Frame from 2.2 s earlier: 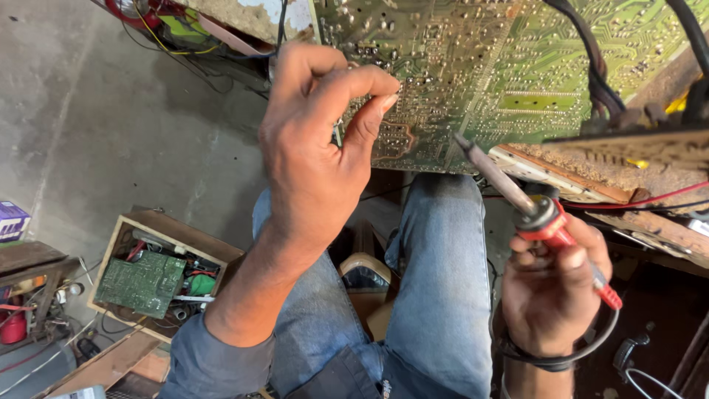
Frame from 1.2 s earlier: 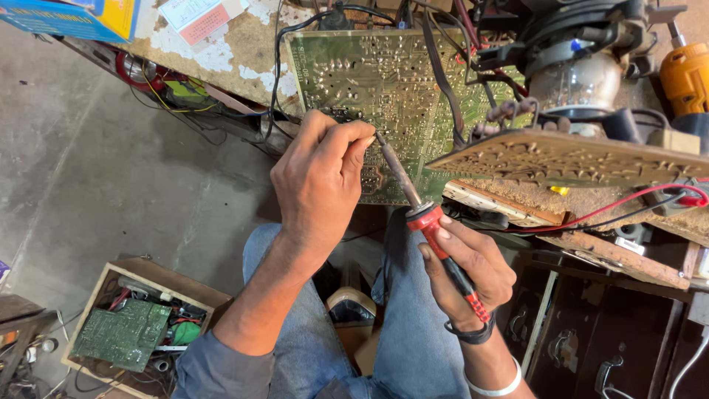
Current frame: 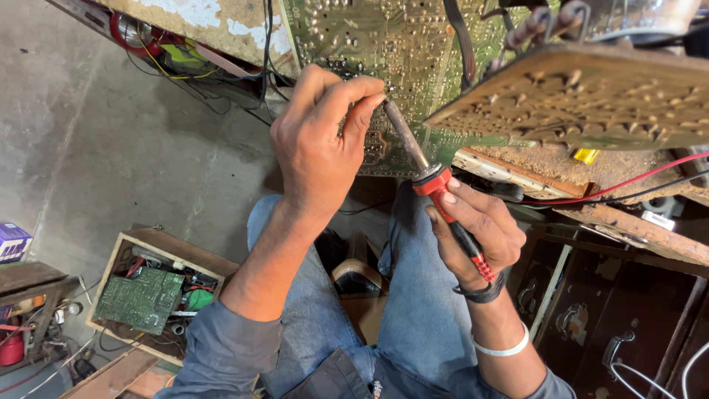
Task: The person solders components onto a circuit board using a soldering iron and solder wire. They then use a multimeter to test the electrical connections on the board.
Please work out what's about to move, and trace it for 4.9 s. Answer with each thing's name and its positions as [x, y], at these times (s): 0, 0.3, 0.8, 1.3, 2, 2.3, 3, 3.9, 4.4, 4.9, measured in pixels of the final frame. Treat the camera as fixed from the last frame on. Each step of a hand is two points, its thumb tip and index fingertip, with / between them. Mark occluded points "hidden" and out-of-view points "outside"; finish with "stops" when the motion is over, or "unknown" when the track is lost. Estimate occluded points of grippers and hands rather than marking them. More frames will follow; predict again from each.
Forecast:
red-handled soldering iron: [432, 180] [435, 178] [477, 208] [482, 206] [487, 206] [478, 200] [441, 179] [510, 223] [499, 222] [440, 192]
tiny black electronic component: [385, 96] [383, 99] [367, 105] [350, 110] [368, 114] [361, 102] [371, 89] hidden hidden hidden
left hand: [382, 93]/[372, 84] [378, 93]/[370, 86] [371, 102]/[357, 95] [331, 109]/[341, 107] [358, 121]/[360, 105] [356, 109]/[347, 97] [370, 95]/[359, 85] [382, 156]/[375, 139] [354, 156]/[351, 148] [364, 76]/[359, 76]
right hand: [428, 205]/[447, 194] [430, 210]/[453, 190] [468, 241]/[497, 222] [472, 242]/[501, 218] [480, 244]/[506, 219] [468, 235]/[495, 215] [435, 213]/[461, 193] [519, 271]/[545, 238] [499, 274]/[522, 236] [433, 230]/[459, 206]

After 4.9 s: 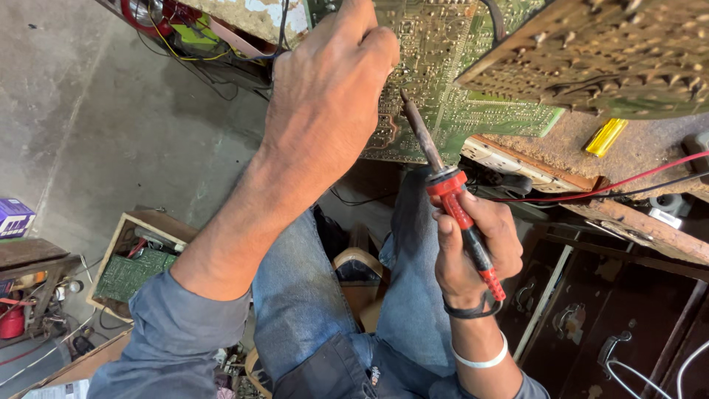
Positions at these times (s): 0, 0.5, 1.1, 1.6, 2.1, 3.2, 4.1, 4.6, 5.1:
red-handled soldering iron: [446, 182] [421, 172] [422, 173] [430, 165] [474, 191] [477, 260] [504, 244] [523, 247] [495, 234]
tiny black electronic component: hidden hidden hidden hidden hidden [431, 291] [444, 258] hidden hidden
left hand: [378, 61]/[373, 59] [370, 65]/[366, 58] [370, 60]/[369, 49] [377, 53]/[376, 54] [376, 79]/[364, 76] [428, 297]/[428, 202] [434, 264]/[437, 250] [386, 116]/[377, 116] [389, 85]/[387, 80]
right hand: [439, 218]/[465, 196] [414, 199]/[434, 186] [413, 202]/[433, 192] [423, 196]/[446, 176] [474, 233]/[495, 201] [432, 287]/[467, 298] [446, 268]/[489, 280] [488, 297]/[511, 276] [490, 291]/[485, 259]

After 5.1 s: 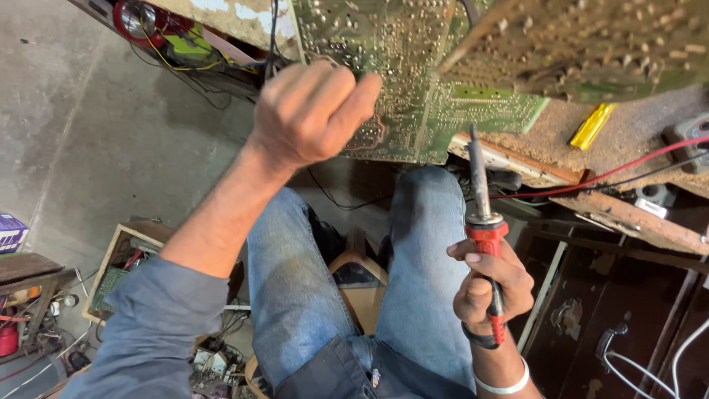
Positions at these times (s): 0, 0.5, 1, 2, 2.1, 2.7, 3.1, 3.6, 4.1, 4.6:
red-handled soldering iron: [486, 228] [501, 220] [507, 221] [508, 227] [493, 222] [450, 168] [459, 151] [460, 150] [465, 146] [455, 151]
left hand: [374, 81]/[371, 76] [366, 83]/[384, 66] [356, 90]/[382, 63] [368, 72]/[364, 62] [365, 70]/[364, 62] [355, 76]/[367, 62] [353, 70]/[364, 57] [358, 69]/[362, 61] [351, 67]/[363, 56] [373, 68]/[355, 65]
right hand: [482, 287]/[478, 254] [494, 277]/[492, 244] [500, 277]/[504, 247] [497, 291]/[526, 244] [485, 283]/[514, 238] [457, 207]/[472, 181] [472, 193]/[481, 161] [473, 196]/[482, 165] [483, 187]/[487, 158] [459, 185]/[476, 161]

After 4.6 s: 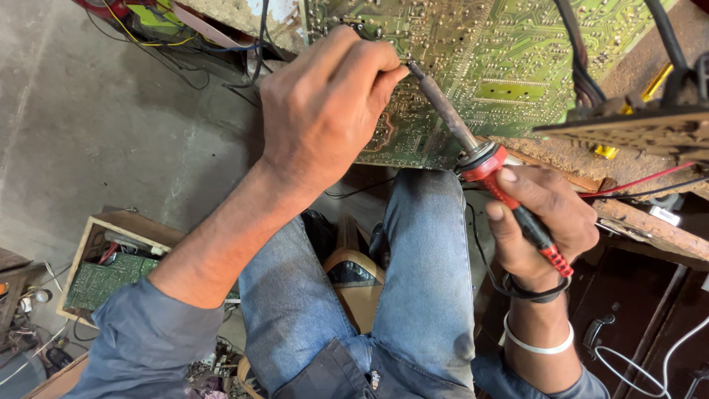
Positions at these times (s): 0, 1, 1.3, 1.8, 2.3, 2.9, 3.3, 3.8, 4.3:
red-handled soldering iron: [482, 162] [530, 158] [510, 182] [486, 165] [477, 158] [517, 187] [519, 199] [520, 200] [525, 203]
left hand: [399, 70]/[380, 68] [403, 62]/[381, 65] [405, 60]/[381, 64] [410, 68]/[380, 64] [402, 66]/[378, 63] [400, 65]/[382, 69] [402, 62]/[384, 70] [401, 66]/[383, 70] [307, 103]/[302, 73]
right hand: [487, 200]/[506, 173] [534, 208]/[549, 165] [522, 229]/[532, 194] [490, 207]/[510, 174] [479, 198]/[500, 174] [522, 239]/[544, 200] [523, 246]/[542, 212] [524, 250]/[541, 217] [531, 257]/[545, 220]

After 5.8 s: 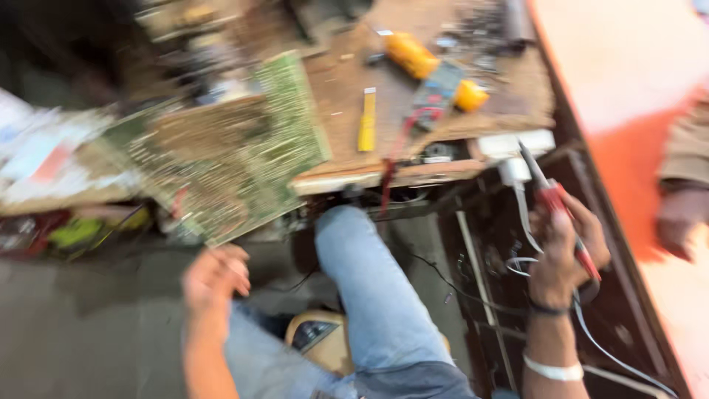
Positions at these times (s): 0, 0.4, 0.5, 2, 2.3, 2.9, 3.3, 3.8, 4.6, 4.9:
red-handled soldering iron: [551, 196] [546, 104] [542, 114] hidden [380, 216] [365, 204] [311, 210] [310, 238] [236, 247] [209, 246]
small white spool of solder wire: hidden hidden hidden [277, 331] [265, 331] [236, 330] [275, 281] [272, 306] [213, 350] [214, 356]
small wooden drawer: [427, 174] [427, 174] [450, 170] [445, 207] stops
left hand: [240, 263]/[241, 256] [444, 216]/[444, 172] [451, 194]/[444, 157] [274, 347]/[284, 307] outside/[215, 366] [233, 294]/[236, 281] [292, 277]/[297, 269] [290, 299]/[295, 291] [232, 329]/[238, 330] [229, 332]/[236, 335]
right hand: [564, 210]/[565, 194] [556, 120]/[558, 107] [553, 133]/[553, 121] [499, 208]/[490, 193] [402, 233]/[397, 222] [387, 230]/[384, 204] [316, 266]/[327, 245] [314, 289]/[324, 270] [249, 291]/[246, 267] [221, 280]/[214, 256]

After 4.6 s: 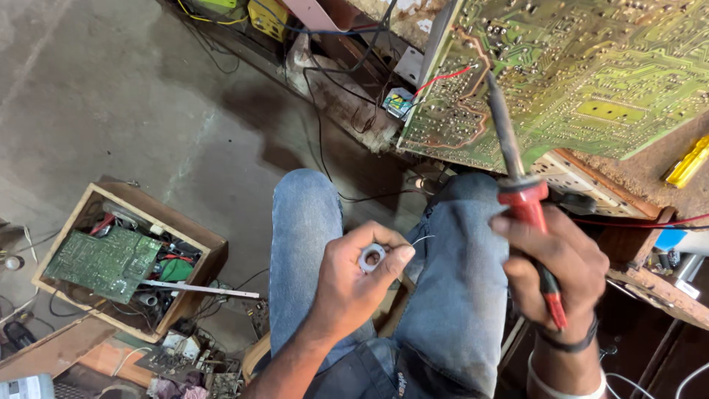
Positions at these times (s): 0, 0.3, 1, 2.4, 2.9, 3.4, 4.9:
red-handled soldering iron: [522, 192] [497, 167] [599, 210] [558, 182] stops
small white spool of solder wire: [372, 258] [362, 261] [378, 171] hidden hidden hidden hidden
left hand: [413, 257]/[406, 257] [399, 254]/[393, 257] [423, 147]/[410, 144] [495, 94]/[480, 94] [495, 94]/[482, 98] [497, 93]/[487, 96] [501, 91]/[491, 91]
right hand: [502, 253]/[509, 221] [480, 217]/[489, 182] [624, 264]/[636, 237] [596, 235]/[579, 203] [580, 222]/[580, 198] [567, 224]/[579, 199] [559, 225]/[574, 200]

